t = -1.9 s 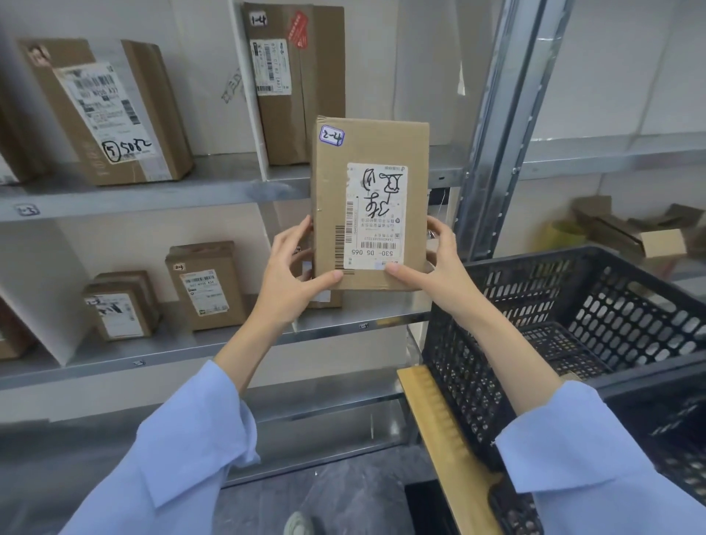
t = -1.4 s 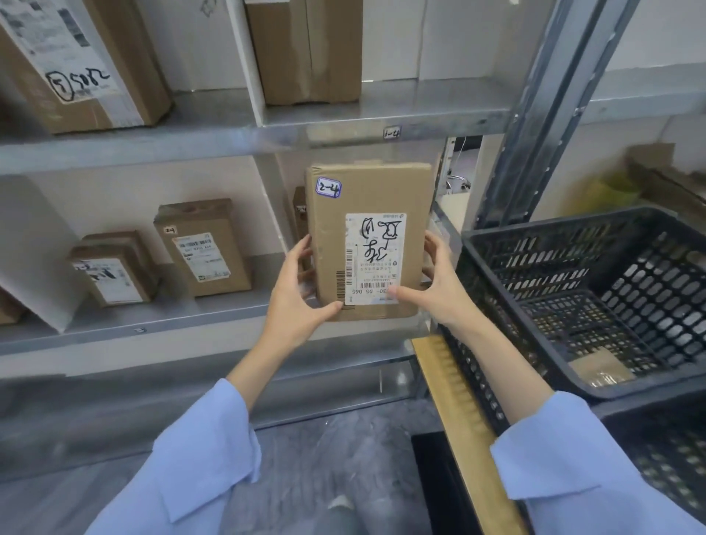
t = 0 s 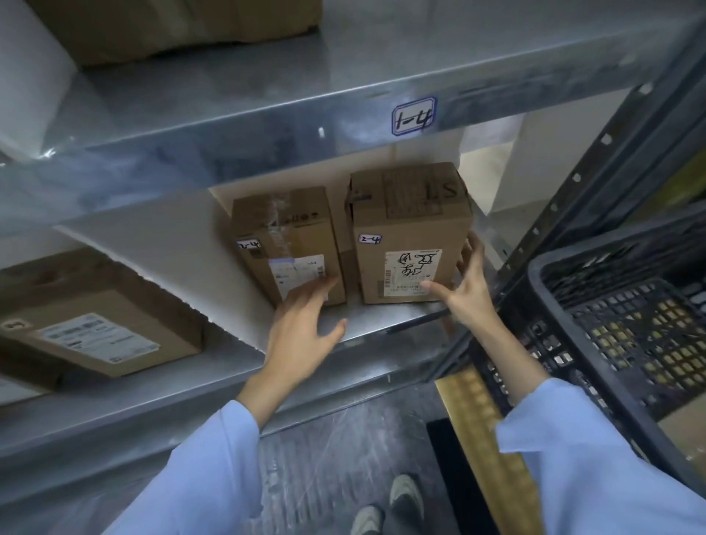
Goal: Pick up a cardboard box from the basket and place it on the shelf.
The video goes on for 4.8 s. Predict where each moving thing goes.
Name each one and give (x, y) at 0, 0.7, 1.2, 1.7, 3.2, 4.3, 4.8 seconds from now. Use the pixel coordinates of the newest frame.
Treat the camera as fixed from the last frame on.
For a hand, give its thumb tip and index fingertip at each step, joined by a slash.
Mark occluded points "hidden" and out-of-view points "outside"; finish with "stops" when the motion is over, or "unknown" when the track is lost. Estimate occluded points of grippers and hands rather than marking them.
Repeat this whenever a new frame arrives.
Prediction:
small cardboard box labeled 1-4: (688, 432) (688, 432) (688, 432) (688, 432) (694, 398) outside outside
left hand: (342, 318)/(334, 276) (358, 332)/(351, 286) (474, 327)/(475, 264) (705, 331)/outside (667, 398)/(688, 355) outside outside
right hand: (421, 284)/(460, 229) (446, 303)/(472, 267) (600, 311)/(678, 245) outside (670, 396)/outside outside outside

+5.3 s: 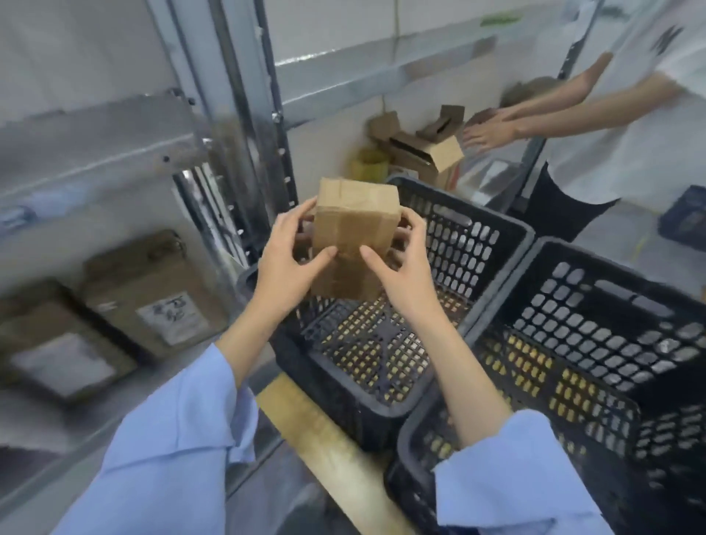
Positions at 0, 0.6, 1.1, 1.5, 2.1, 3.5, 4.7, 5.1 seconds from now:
small cardboard box labeled 1-4: (353, 238) (167, 340) outside hidden hidden outside (11, 48) (23, 64)
left hand: (334, 247)/(318, 199) (152, 379)/(77, 309) outside unknown
right hand: (364, 247)/(394, 206) (180, 355)/(209, 264) outside unknown

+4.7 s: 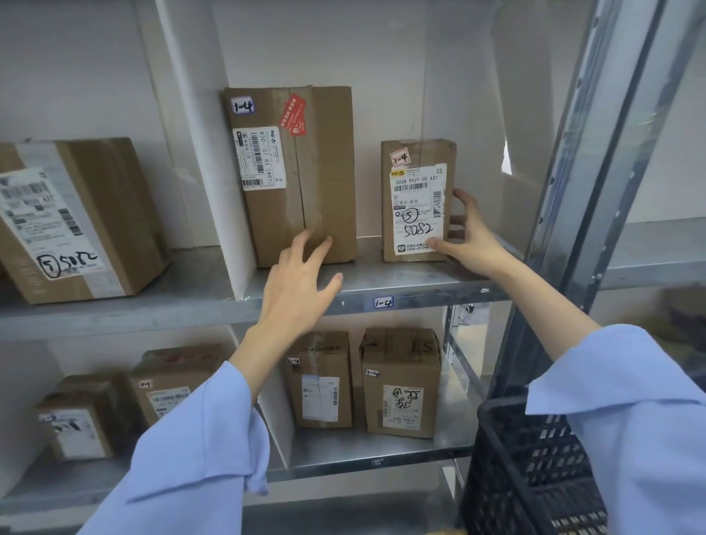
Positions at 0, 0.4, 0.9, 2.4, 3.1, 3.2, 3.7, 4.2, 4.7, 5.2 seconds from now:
left hand: (337, 273)/(328, 237) (333, 277)/(325, 240) (339, 325)/(333, 281) (330, 386)/(322, 345) (292, 425)/(288, 384) (268, 440)/(263, 398) (133, 466)/(121, 426) (56, 432)/(47, 411) (67, 437)/(74, 402) (48, 429)/(56, 398)
right hand: (428, 243)/(451, 193) (433, 242)/(463, 188) (425, 308)/(429, 289) (434, 383)/(423, 340) (353, 398)/(357, 357) (330, 408)/(333, 362) (185, 454)/(192, 397) (176, 419)/(183, 369) (193, 406)/(196, 366) (173, 411)/(182, 361)

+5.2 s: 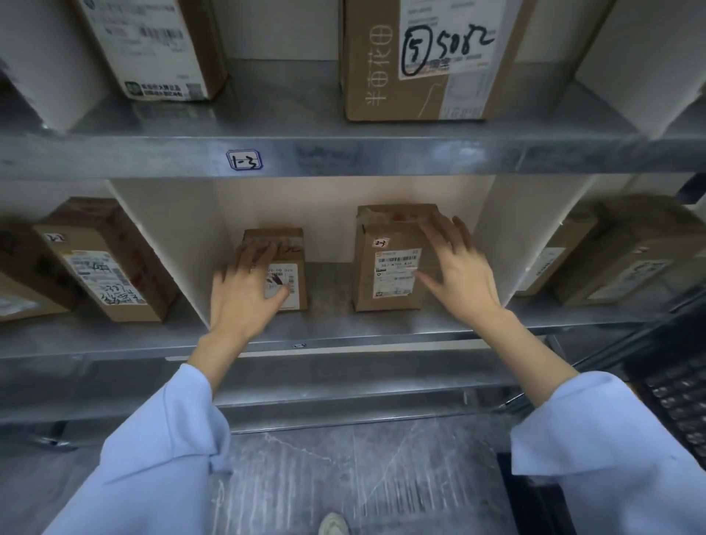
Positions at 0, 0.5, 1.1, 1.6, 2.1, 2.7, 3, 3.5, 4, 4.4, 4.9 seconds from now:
left hand: (285, 282)/(270, 252) (287, 289)/(258, 225) (290, 160)/(260, 69) (384, 126)/(374, 38) (367, 112)/(352, 34) (246, 119)/(210, 73) (238, 122)/(202, 70) outside outside outside outside
right hand: (415, 273)/(424, 220) (437, 279)/(453, 209) (428, 139)/(438, 70) (461, 119)/(476, 50) (466, 102)/(477, 39) (423, 111)/(428, 67) (422, 111)/(429, 66) (203, 182)/(219, 81) outside outside outside

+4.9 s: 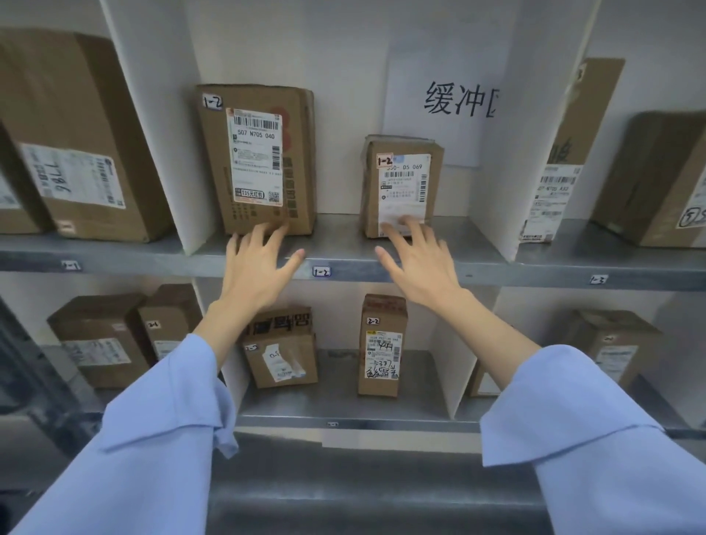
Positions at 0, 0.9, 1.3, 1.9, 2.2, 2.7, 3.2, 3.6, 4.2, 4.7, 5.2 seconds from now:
left hand: (298, 249)/(283, 227) (148, 279)/(125, 243) (11, 264)/outside (8, 240)/(8, 210) (14, 234)/(18, 208) outside/(11, 214) (27, 330)/(35, 301) (85, 379)/(94, 360) (109, 390)/(117, 375) (124, 386)/(127, 364) (117, 383)/(122, 358)
right hand: (381, 249)/(387, 227) (243, 279)/(234, 236) (95, 264)/(96, 217) (84, 237)/(113, 209) (90, 232)/(116, 206) (90, 220)/(118, 200) (109, 322)/(119, 303) (157, 372)/(170, 352) (166, 389)/(178, 365) (173, 380)/(186, 358) (163, 377)/(180, 356)

